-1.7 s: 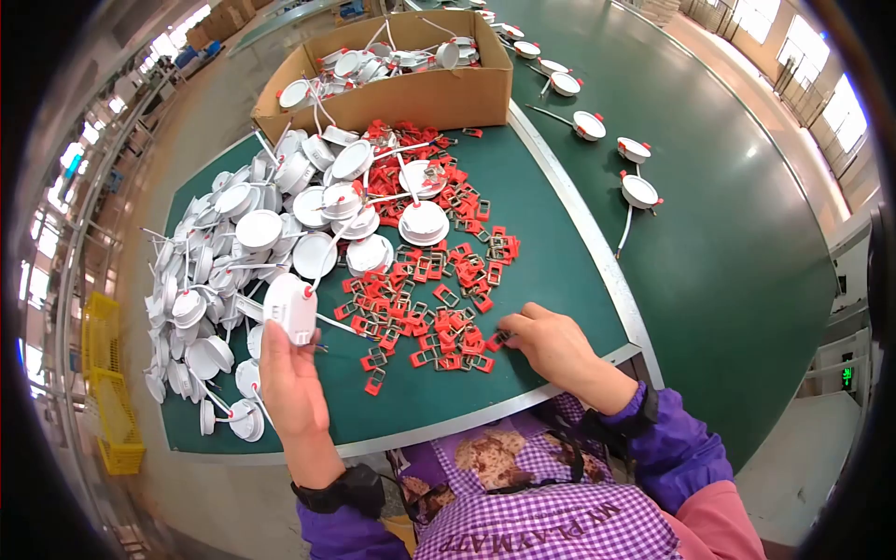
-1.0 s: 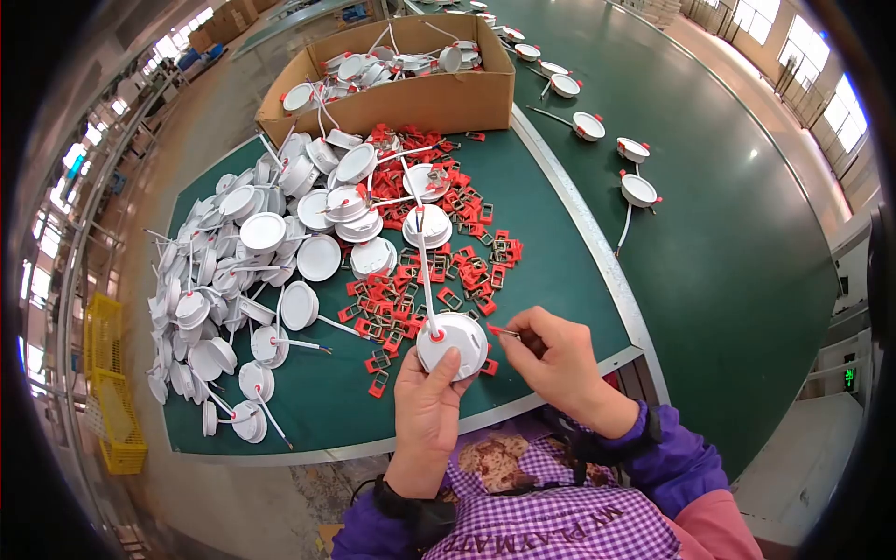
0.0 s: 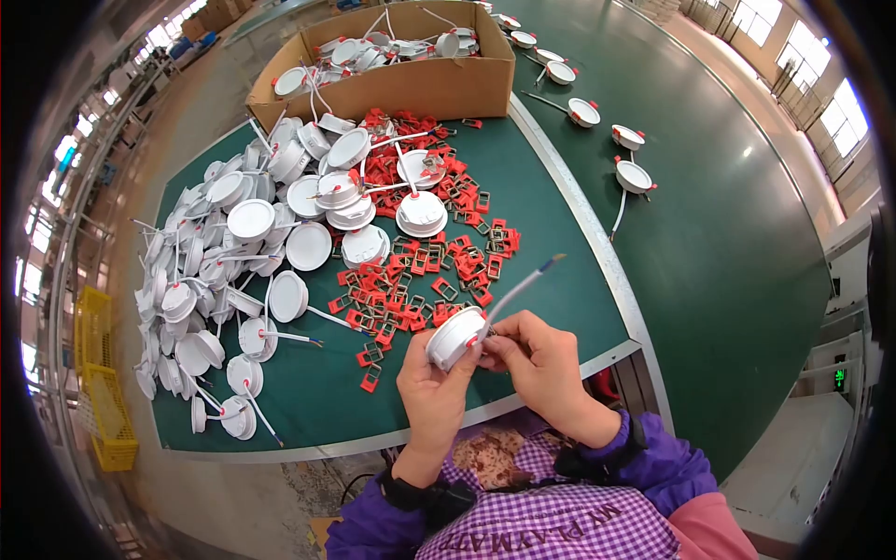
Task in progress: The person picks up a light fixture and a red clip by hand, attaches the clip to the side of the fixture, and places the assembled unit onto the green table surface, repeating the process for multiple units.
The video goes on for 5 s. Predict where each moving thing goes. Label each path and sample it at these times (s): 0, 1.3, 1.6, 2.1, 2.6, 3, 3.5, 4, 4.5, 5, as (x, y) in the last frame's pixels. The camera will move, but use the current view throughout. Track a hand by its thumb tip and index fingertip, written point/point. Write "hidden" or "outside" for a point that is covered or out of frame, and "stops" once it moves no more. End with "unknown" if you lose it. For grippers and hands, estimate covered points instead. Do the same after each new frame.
white round light fixture with wire: (456, 337) (410, 350) (438, 356) (473, 354) (473, 349) (476, 347) (499, 349) (636, 207) (630, 180) (630, 180)
white round light fixture with wire: (258, 337) (258, 337) (258, 337) (258, 337) (258, 337) (258, 337) (258, 337) (261, 335) (293, 341) (322, 361)
red spring clip: hidden (514, 330) (518, 328) (519, 310) (495, 327) (500, 321) (521, 318) (658, 214) (651, 191) (651, 191)
red spring clip: hidden hidden hidden hidden hidden hidden hidden (480, 358) (478, 357) (498, 345)
left hand: (475, 348)/(457, 328) (394, 348)/(393, 320) (433, 365)/(430, 328) (482, 360)/(470, 330) (490, 358)/(480, 331) (492, 358)/(483, 328) (512, 369)/(501, 334) (262, 350)/(245, 317) (306, 357)/(272, 324) (334, 348)/(307, 327)
right hand: (491, 336)/(495, 334) (512, 342)/(522, 330) (529, 330)/(517, 318) (525, 309)/(524, 296) (514, 349)/(510, 333) (517, 353)/(510, 333) (530, 342)/(520, 307) (631, 245)/(632, 228) (484, 367)/(479, 346) (514, 346)/(512, 336)

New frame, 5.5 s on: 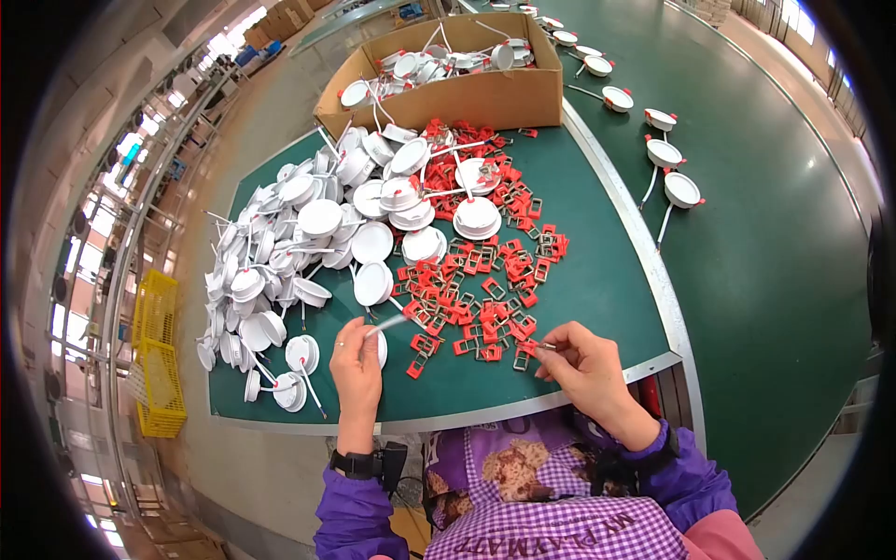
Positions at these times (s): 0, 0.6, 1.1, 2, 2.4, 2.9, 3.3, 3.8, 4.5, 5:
white round light fixture with wire: (371, 347) (488, 383) (478, 385) (459, 418) (454, 416) (431, 411) (445, 414) (457, 407) (473, 399) (466, 409)
red spring clip: (532, 346) (535, 343) (516, 358) (500, 393) (493, 389) (481, 417) (484, 431) hidden hidden hidden
red spring clip: hidden hidden hidden hidden hidden (499, 334) (505, 328) (510, 324) (471, 394) (459, 398)
left hand: (377, 335)/(373, 331) (447, 355)/(481, 350) (484, 382)/(469, 362) (483, 432)/(472, 400) (474, 424)/(464, 395) (442, 409)/(441, 384) (460, 423)/(455, 379) (473, 405)/(471, 377) (499, 401)/(491, 377) (492, 416)/(488, 389)
right hand: (541, 351)/(545, 346) (540, 345)/(540, 344) (521, 374)/(526, 361) (503, 422)/(505, 384) (512, 391)/(505, 369) (523, 335)/(520, 314) (527, 327)/(527, 305) (532, 327)/(533, 311) (520, 396)/(515, 385) (509, 400)/(509, 377)

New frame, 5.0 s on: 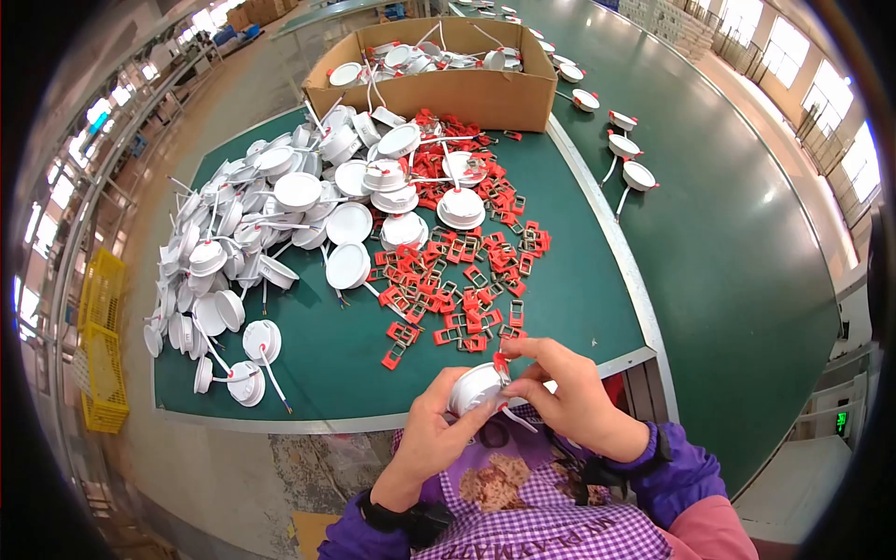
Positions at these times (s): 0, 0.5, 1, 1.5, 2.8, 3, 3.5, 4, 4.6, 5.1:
white round light fixture with wire: (477, 389) (507, 372) (681, 196) stops
white round light fixture with wire: (246, 384) (246, 384) (245, 382) (320, 340) (404, 311) (462, 351) (480, 359) (501, 376) (475, 406) (428, 384)
red spring clip: (500, 363) (503, 345) (688, 182) stops
red spring clip: hidden hidden hidden (519, 292) (544, 307) (530, 310) (515, 341) (533, 349) (487, 374) (467, 378)
left hand: (491, 403)/(485, 375) (502, 411)/(500, 374) (229, 375)/(213, 369) (329, 344)/(280, 328) (395, 330)/(368, 302) (456, 358)/(442, 333) (487, 369)/(469, 345) (507, 387)/(493, 355) (487, 414)/(475, 367) (397, 375)/(399, 355)
right hand: (511, 384)/(513, 358) (542, 362)/(534, 331) (569, 320)/(565, 305) (539, 317)/(523, 304) (559, 314)/(556, 312) (543, 320)/(542, 313) (521, 368)/(523, 354) (534, 376)/(539, 337) (517, 377)/(512, 358) (520, 343)/(512, 323)

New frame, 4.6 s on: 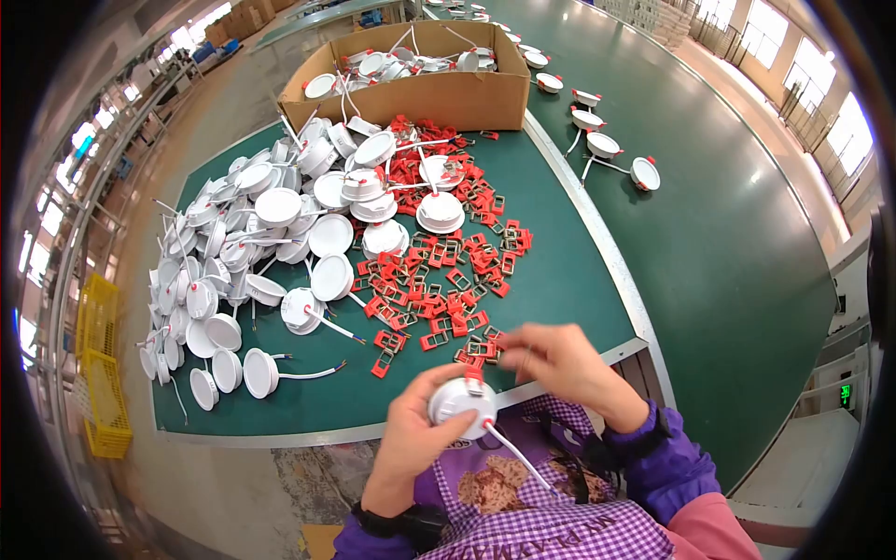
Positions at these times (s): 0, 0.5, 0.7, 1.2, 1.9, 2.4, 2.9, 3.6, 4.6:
white round light fixture with wire: (463, 407) (407, 391) (414, 386) (453, 366) (467, 371) (482, 374) (645, 232) (648, 215) (648, 215)
white round light fixture with wire: (260, 372) (260, 372) (260, 372) (260, 372) (260, 372) (260, 372) (261, 369) (255, 377) (481, 372)
red spring clip: (473, 375) (453, 380) (445, 382) (425, 386) (439, 396) (458, 404) hidden hidden hidden
red spring clip: (496, 340) (497, 334) (500, 341) (490, 345) (499, 344) (513, 351) (659, 236) (659, 208) (659, 208)
red spring clip: hidden hidden hidden hidden hidden (499, 343) (499, 343) (495, 334) (516, 356)
left hand: (475, 415)/(461, 369) (384, 382)/(385, 362) (406, 389)/(404, 366) (458, 380)/(436, 358) (478, 382)/(466, 362) (498, 399)/(489, 368) (280, 394)/(253, 352) (260, 381)/(243, 367) (462, 375)/(463, 350)
right hand: (503, 376)/(497, 358) (506, 342)/(497, 323) (511, 346)/(501, 325) (498, 361)/(498, 347) (504, 367)/(506, 355) (520, 378)/(515, 339) (635, 264)/(648, 241) (505, 358)/(501, 345) (515, 356)/(515, 359)

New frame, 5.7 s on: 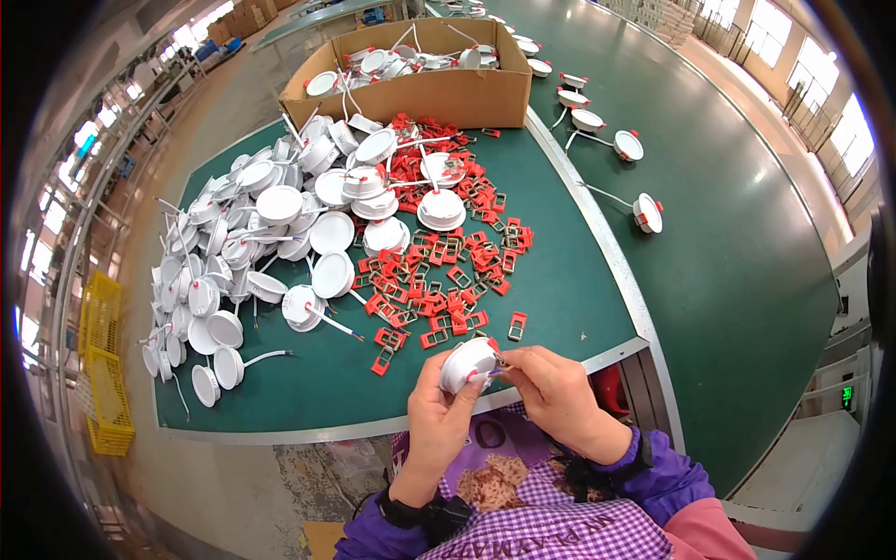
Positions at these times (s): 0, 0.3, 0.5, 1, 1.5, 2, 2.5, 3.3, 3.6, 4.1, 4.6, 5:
white round light fixture with wire: (469, 365) (475, 375) (475, 383) (474, 403) (442, 393) (458, 384) (462, 388) (623, 244) (659, 225) stops
white round light fixture with wire: (302, 308) (302, 308) (302, 308) (302, 308) (302, 308) (302, 308) (302, 308) (302, 308) (304, 307) (318, 343) (404, 382) (451, 381)
red spring clip: (494, 347) (502, 351) (503, 362) (497, 383) hidden hidden hidden hidden hidden hidden hidden hidden
red spring clip: (517, 326) (517, 326) (517, 326) (517, 326) (503, 340) (482, 360) (484, 364) (650, 237) (681, 240) stops
red spring clip: hidden hidden hidden hidden hidden hidden hidden (474, 343) (474, 343) (472, 338) (502, 305) (513, 312)
left hand: (478, 375)/(464, 352) (482, 389)/(471, 362) (489, 400)/(475, 367) (481, 419)/(464, 387) (441, 401)/(429, 368) (476, 389)/(463, 364) (486, 397)/(477, 369) (314, 337)/(300, 307) (321, 325)/(295, 289) (343, 347)/(298, 325) (406, 405)/(394, 336) (466, 388)/(443, 348)
right hand: (508, 372)/(507, 358) (510, 374)/(515, 357) (509, 379)/(513, 348) (505, 401)/(493, 364) (530, 342)/(530, 333) (507, 377)/(501, 357) (512, 386)/(501, 373) (637, 257)/(642, 234) (520, 341)/(507, 325) (470, 347)/(469, 336) (505, 314)/(506, 315) (520, 321)/(518, 313)

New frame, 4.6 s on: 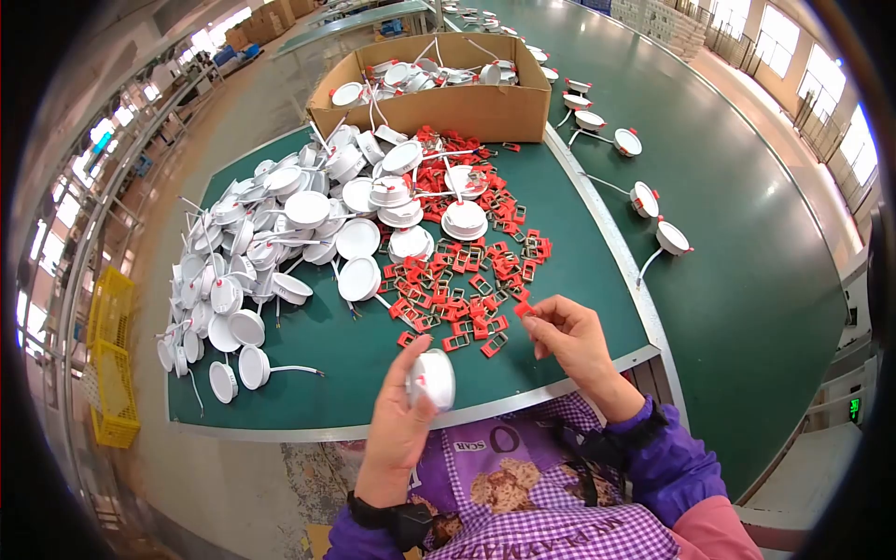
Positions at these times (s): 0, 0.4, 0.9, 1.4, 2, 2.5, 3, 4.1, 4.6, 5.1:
white round light fixture with wire: (431, 381) (474, 381) (479, 376) (483, 381) (482, 408) (419, 409) (473, 369) (485, 363) (493, 361) (507, 367)
red spring clip: (524, 311) (534, 317) (501, 358) (506, 362) (504, 380) (402, 373) hidden (455, 390) (464, 385) (480, 392)
red spring clip: (494, 344) (494, 344) (494, 344) (494, 344) (494, 344) (499, 344) (488, 345) (529, 345) (533, 336) (542, 341)
left hand: (435, 400)/(421, 338) (489, 388)/(467, 350) (498, 383)/(481, 361) (495, 388)/(481, 368) (496, 420)/(482, 395) (407, 399)/(397, 368) (439, 373)/(447, 363) (498, 380)/(469, 358) (506, 381)/(477, 354) (517, 392)/(489, 348)
right hand: (527, 319)/(527, 320) (541, 325)/(539, 318) (522, 380)/(518, 361) (517, 387)/(515, 371) (510, 406)/(507, 373) (522, 355)/(511, 341) (496, 358)/(503, 350) (536, 364)/(537, 350) (533, 364)/(537, 349) (541, 361)/(535, 329)

